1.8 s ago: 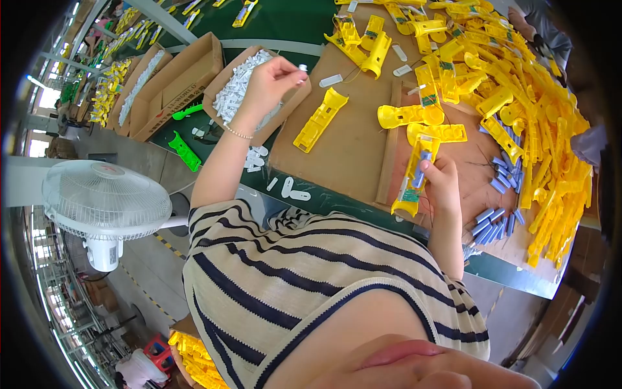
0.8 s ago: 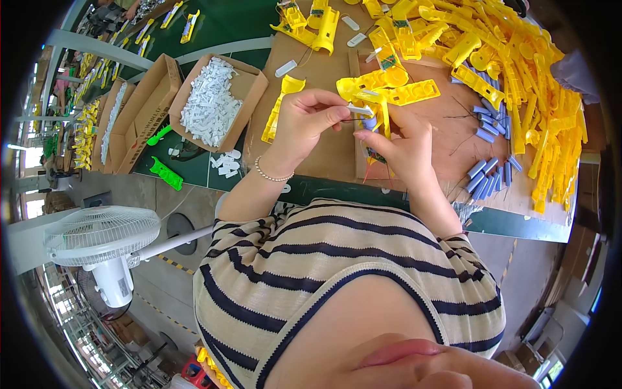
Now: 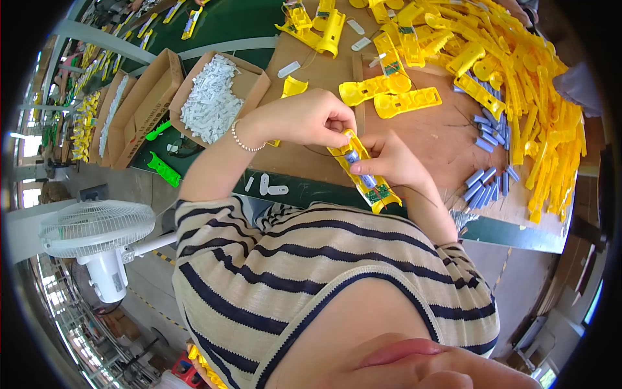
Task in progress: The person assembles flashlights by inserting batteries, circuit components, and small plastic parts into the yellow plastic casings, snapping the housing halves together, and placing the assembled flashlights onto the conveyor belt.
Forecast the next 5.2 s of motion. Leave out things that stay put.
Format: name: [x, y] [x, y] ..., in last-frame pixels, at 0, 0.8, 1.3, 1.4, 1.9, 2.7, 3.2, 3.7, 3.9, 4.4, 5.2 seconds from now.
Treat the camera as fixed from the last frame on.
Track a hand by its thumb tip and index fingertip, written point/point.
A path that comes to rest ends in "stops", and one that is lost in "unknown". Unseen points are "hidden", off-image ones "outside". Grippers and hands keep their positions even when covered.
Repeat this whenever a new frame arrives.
yellow flashlight casing with circuit board: [363, 171] [225, 8] [213, 13] stops
yellow flashlight casing with circuit board: [297, 16] [297, 16] [297, 16] [308, 19] [363, 33] [366, 75] [390, 93] [406, 115] [408, 115] [399, 140] [392, 180]
left hand: [343, 141]/[347, 138] [222, 21]/[221, 22] [299, 13]/[317, 12] [302, 18]/[310, 13] [387, 11]/outside [367, 53]/[385, 56] [382, 92]/[396, 80] [401, 136]/[413, 111] [403, 134]/[412, 93] [388, 116]/[385, 100] [402, 183]/[428, 133]
right hand: [351, 169]/[344, 158] [379, 116]/[368, 108] [371, 120]/[363, 113] [369, 120]/[362, 113] [370, 110]/[387, 78] [425, 141]/[402, 123] [422, 132]/[412, 151] [423, 109]/[434, 93] [406, 125]/[422, 87] [396, 140]/[405, 104] [419, 152]/[381, 122]

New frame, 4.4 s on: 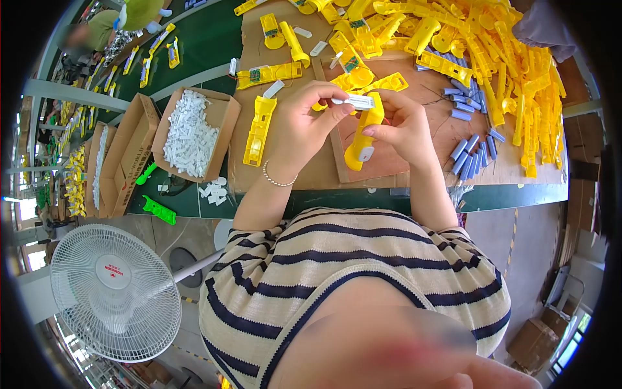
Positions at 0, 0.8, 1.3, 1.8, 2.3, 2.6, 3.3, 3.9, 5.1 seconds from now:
yellow flashlight casing with circuit board: [365, 131] [365, 170] [355, 174] [350, 178] [341, 110] [339, 113] [342, 110] [359, 109] [333, 131]
blue cylindrical battery: hidden hidden hidden hidden hidden hidden [466, 101] [376, 114] [340, 124]
left hand: [350, 110]/[343, 97] [377, 172]/[391, 117] [354, 155]/[351, 111] [352, 160]/[359, 114] [351, 134]/[340, 95] [341, 126]/[333, 94] [335, 125]/[335, 100] [358, 130]/[349, 96] [347, 154]/[345, 117]
right hand: [363, 132]/[366, 95] [387, 137]/[347, 118] [384, 134]/[339, 125] [372, 134]/[335, 129] [354, 120]/[357, 108] [351, 128]/[354, 124] [455, 112]/[457, 102] [372, 120]/[373, 106] [351, 110]/[344, 109]

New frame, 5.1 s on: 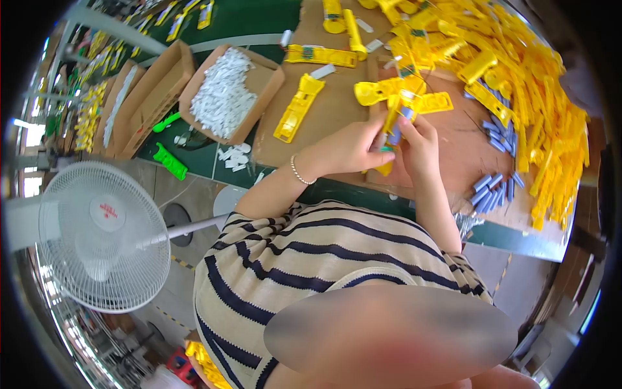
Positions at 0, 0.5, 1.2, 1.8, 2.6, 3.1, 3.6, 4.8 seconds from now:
yellow flashlight casing with circuit board: [391, 131] [400, 135] [390, 138] [397, 117] [378, 147] [247, 1] [230, 7] [230, 7]
blue cylindrical battery: [398, 126] [410, 124] [392, 135] [394, 116] [375, 140] [247, 1] [229, 7] [229, 7]
small white plastic clip: hidden hidden [334, 75] [382, 99] [362, 112] hidden hidden hidden
yellow flashlight casing with circuit board: [321, 55] [321, 55] [321, 55] [321, 55] [321, 55] [321, 55] [321, 55] [285, 132]
left hand: [389, 156]/[394, 120] [248, 68]/[251, 63] [337, 87]/[335, 72] [367, 99]/[366, 95] [360, 118]/[358, 114] [238, 13]/[241, 14] [296, 23]/[294, 11] [265, 119]/[288, 103]
right hand: [402, 116]/[395, 112] [418, 112]/[402, 109] [384, 140]/[376, 121] [378, 127]/[389, 110] [367, 142]/[359, 140] [426, 97]/[405, 94] [415, 99]/[400, 98] [390, 107]/[391, 89]

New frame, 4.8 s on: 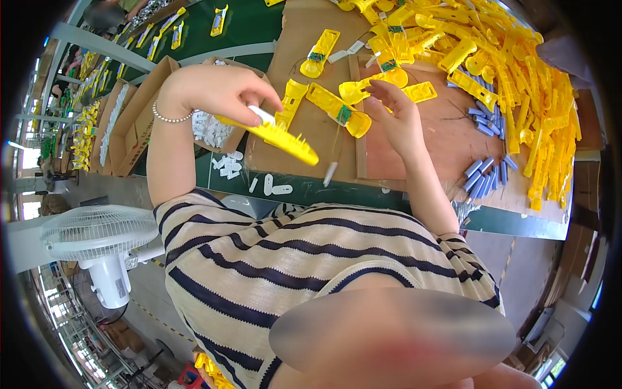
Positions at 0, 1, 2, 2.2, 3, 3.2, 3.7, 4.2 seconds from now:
yellow flashlight casing with circuit board: [272, 134] [313, 45] [289, 43] [283, 46] [289, 58] [289, 51] [310, 56] [347, 79]
left hand: [251, 122]/[273, 106] [345, 65]/[337, 48] [301, 63]/[304, 44] [294, 63]/[295, 45] [287, 59]/[296, 50] [303, 58]/[299, 48] [324, 78]/[321, 61] [336, 94]/[347, 79]
right hand: [372, 102]/[371, 84] [333, 120]/[355, 93] [379, 110]/[371, 103] [370, 119]/[363, 109] [359, 128]/[371, 92] [365, 125]/[378, 93] [384, 149]/[376, 131] [394, 113]/[393, 102]

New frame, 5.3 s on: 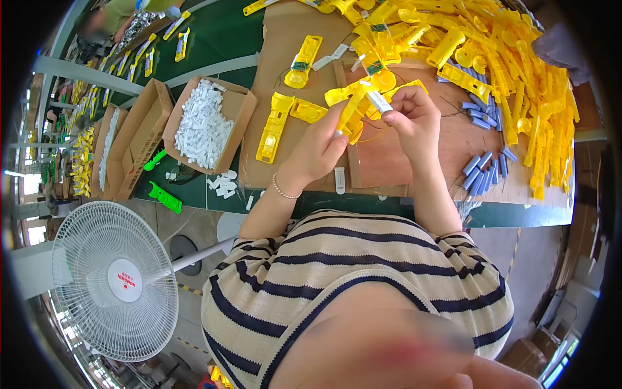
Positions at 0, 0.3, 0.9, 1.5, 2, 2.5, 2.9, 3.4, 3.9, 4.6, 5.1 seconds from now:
yellow flashlight casing with circuit board: [352, 112] [364, 128] [364, 162] [359, 172] [358, 111] [345, 112] [353, 109] [358, 106] [360, 106] [344, 115] [345, 118]
left hand: [345, 138]/[353, 104] [352, 147]/[366, 118] [351, 131]/[358, 111] [363, 143]/[352, 93] [364, 137]/[357, 100] [347, 127]/[345, 98] [359, 134]/[354, 94] [362, 132]/[362, 90] [362, 133]/[360, 93] [349, 130]/[351, 102] [350, 135]/[355, 105]
right hand: [380, 116]/[390, 99] [376, 107]/[386, 86] [365, 146]/[357, 111] [372, 147]/[354, 118] [367, 126]/[373, 108] [356, 143]/[362, 142] [367, 135]/[371, 135] [372, 129]/[376, 127] [374, 121]/[378, 121] [422, 102]/[418, 92] [445, 87]/[439, 81]

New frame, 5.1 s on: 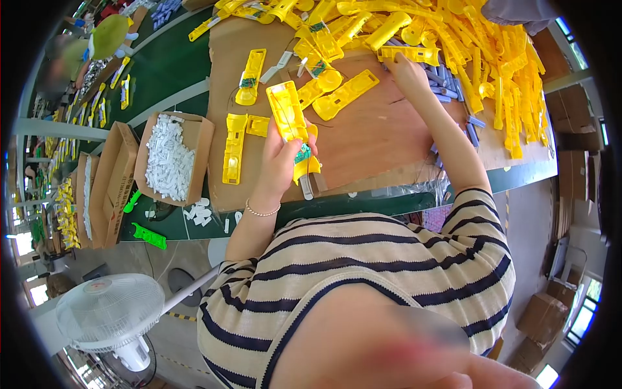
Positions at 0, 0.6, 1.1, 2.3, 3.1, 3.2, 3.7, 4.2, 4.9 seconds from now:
yellow flashlight casing with circuit board: [293, 126] [292, 132] [304, 118] [305, 140] [330, 132] [330, 132] [319, 142] [322, 145] [316, 144]
yellow flashlight casing half: [408, 54] [386, 67] stops
blue cylindrical battery: hidden [389, 82] [326, 127] [311, 134] [336, 118] [336, 118] [322, 130] [325, 135] [316, 139]
small white plastic clip: hidden hidden hidden hidden hidden [173, 148] [169, 135] [207, 125] [226, 112]
left hand: [300, 142]/[300, 111] [298, 147]/[299, 116] [314, 146]/[301, 106] [321, 155]/[299, 109] [176, 152]/[173, 143] [175, 154]/[171, 145] [169, 148]/[167, 140] [203, 133]/[194, 115] [220, 113]/[221, 101]
right hand: [396, 71]/[389, 66] [391, 85]/[387, 78] [323, 129]/[330, 113] [307, 129]/[303, 130] [333, 110]/[325, 102] [333, 111]/[325, 102] [318, 126]/[310, 115] [319, 132]/[312, 119] [308, 140]/[304, 122]

